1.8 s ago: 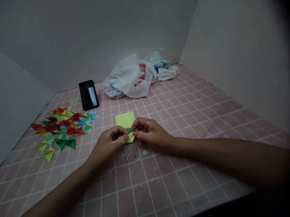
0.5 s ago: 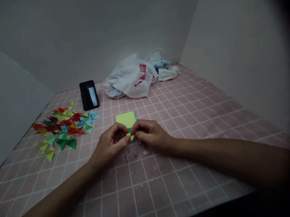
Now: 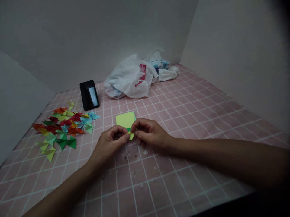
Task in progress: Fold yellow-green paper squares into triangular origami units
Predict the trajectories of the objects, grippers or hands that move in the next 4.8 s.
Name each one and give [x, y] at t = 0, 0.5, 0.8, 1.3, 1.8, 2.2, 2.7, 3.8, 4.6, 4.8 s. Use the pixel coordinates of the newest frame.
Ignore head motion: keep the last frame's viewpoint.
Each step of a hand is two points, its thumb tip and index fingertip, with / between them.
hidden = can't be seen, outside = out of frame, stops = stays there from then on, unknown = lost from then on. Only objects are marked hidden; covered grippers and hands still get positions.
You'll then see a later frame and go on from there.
right hand: [135, 134]/[133, 132] [132, 132]/[134, 133] [132, 132]/[134, 133] [132, 132]/[134, 133] [131, 132]/[134, 134] [132, 134]/[135, 134] [131, 133]/[136, 135] [131, 132]/[135, 126] [132, 135]/[138, 138] [133, 135]/[138, 138]

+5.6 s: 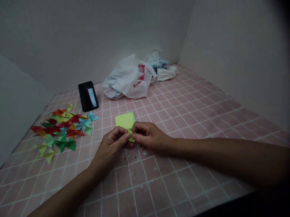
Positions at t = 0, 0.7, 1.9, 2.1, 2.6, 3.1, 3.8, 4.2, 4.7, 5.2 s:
left hand: [131, 134]/[129, 138] [130, 134]/[128, 140] [124, 129]/[122, 136] [129, 135]/[127, 141] [128, 133]/[127, 134] [128, 133]/[127, 134] [129, 137]/[126, 136] [130, 138]/[125, 134] [130, 136]/[126, 132] [128, 134]/[126, 132]
right hand: [131, 136]/[137, 139] [132, 138]/[136, 140] [134, 137]/[137, 140] [133, 138]/[137, 141] [133, 138]/[137, 140] [131, 138]/[137, 142] [131, 139]/[136, 142] [132, 138]/[134, 140] [131, 137]/[130, 135] [131, 136]/[131, 137]

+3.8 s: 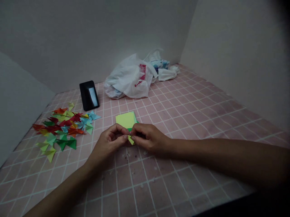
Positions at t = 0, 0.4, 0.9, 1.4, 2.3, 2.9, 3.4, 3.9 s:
folded yellow-green origami paper: [130, 140] [130, 139] [129, 136] [128, 133] [127, 132] [130, 134] [129, 132] [128, 131]
left hand: [130, 136]/[127, 135] [131, 137]/[126, 134] [130, 135]/[127, 131] [128, 133]/[127, 131] [128, 134]/[128, 130] [127, 135]/[127, 136] [125, 133]/[126, 136] [123, 133]/[123, 132]
right hand: [132, 138]/[137, 141] [132, 137]/[135, 140] [132, 136]/[131, 134] [132, 136]/[132, 137] [133, 132]/[133, 134] [132, 135]/[134, 136] [134, 132]/[137, 138] [136, 132]/[138, 139]

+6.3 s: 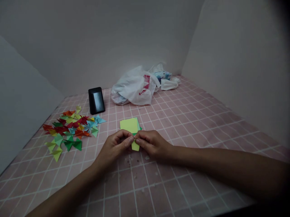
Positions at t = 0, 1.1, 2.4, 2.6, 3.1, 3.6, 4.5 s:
folded yellow-green origami paper: [135, 145] [135, 139] [134, 142] [135, 142] [135, 144] [134, 141] [134, 136]
left hand: [134, 138]/[132, 141] [133, 139]/[133, 140] [134, 141]/[134, 145] [133, 138]/[134, 142] [134, 137]/[133, 139] [129, 133]/[130, 134] [134, 138]/[131, 143]
right hand: [135, 141]/[140, 148] [138, 139]/[137, 142] [136, 143]/[137, 147] [138, 141]/[138, 145] [137, 140]/[137, 143] [135, 141]/[139, 144] [135, 136]/[138, 140]

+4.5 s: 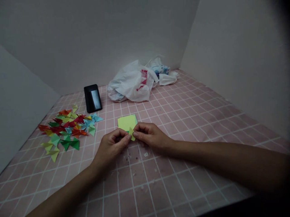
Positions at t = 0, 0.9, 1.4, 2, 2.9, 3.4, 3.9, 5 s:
folded yellow-green origami paper: [131, 134] [131, 136] [132, 136] [131, 140] [132, 141] [134, 138] stops
left hand: [132, 135]/[128, 141] [132, 135]/[128, 138] [134, 137]/[130, 134] [133, 138]/[130, 138] [130, 135]/[127, 141] [130, 133]/[128, 141] [132, 136]/[131, 138] [131, 138]/[130, 141]
right hand: [132, 134]/[136, 138] [133, 136]/[135, 134] [134, 136]/[136, 137] [133, 140]/[135, 141] [133, 140]/[135, 140] [134, 135]/[136, 132] [134, 135]/[136, 132] [131, 139]/[135, 142]

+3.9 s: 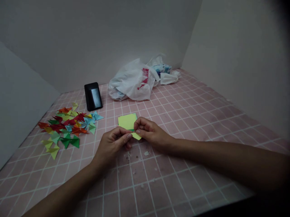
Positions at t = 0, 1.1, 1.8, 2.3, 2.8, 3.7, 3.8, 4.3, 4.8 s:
folded yellow-green origami paper: [135, 136] [136, 135] [132, 135] [132, 132] [131, 126] [119, 116] [118, 116] [119, 116] [124, 110]
left hand: [133, 135]/[131, 137] [131, 136]/[131, 140] [128, 131]/[126, 135] [130, 128]/[129, 133] [136, 131]/[128, 132] [119, 112]/[118, 117] [118, 113]/[119, 118] [118, 114]/[117, 121] [95, 94]/[78, 88]
right hand: [134, 133]/[137, 130] [132, 138]/[136, 140] [133, 135]/[136, 139] [133, 132]/[137, 136] [131, 129]/[134, 133] [119, 116]/[124, 118] [119, 116]/[124, 119] [118, 115]/[125, 120] [123, 109]/[127, 115]

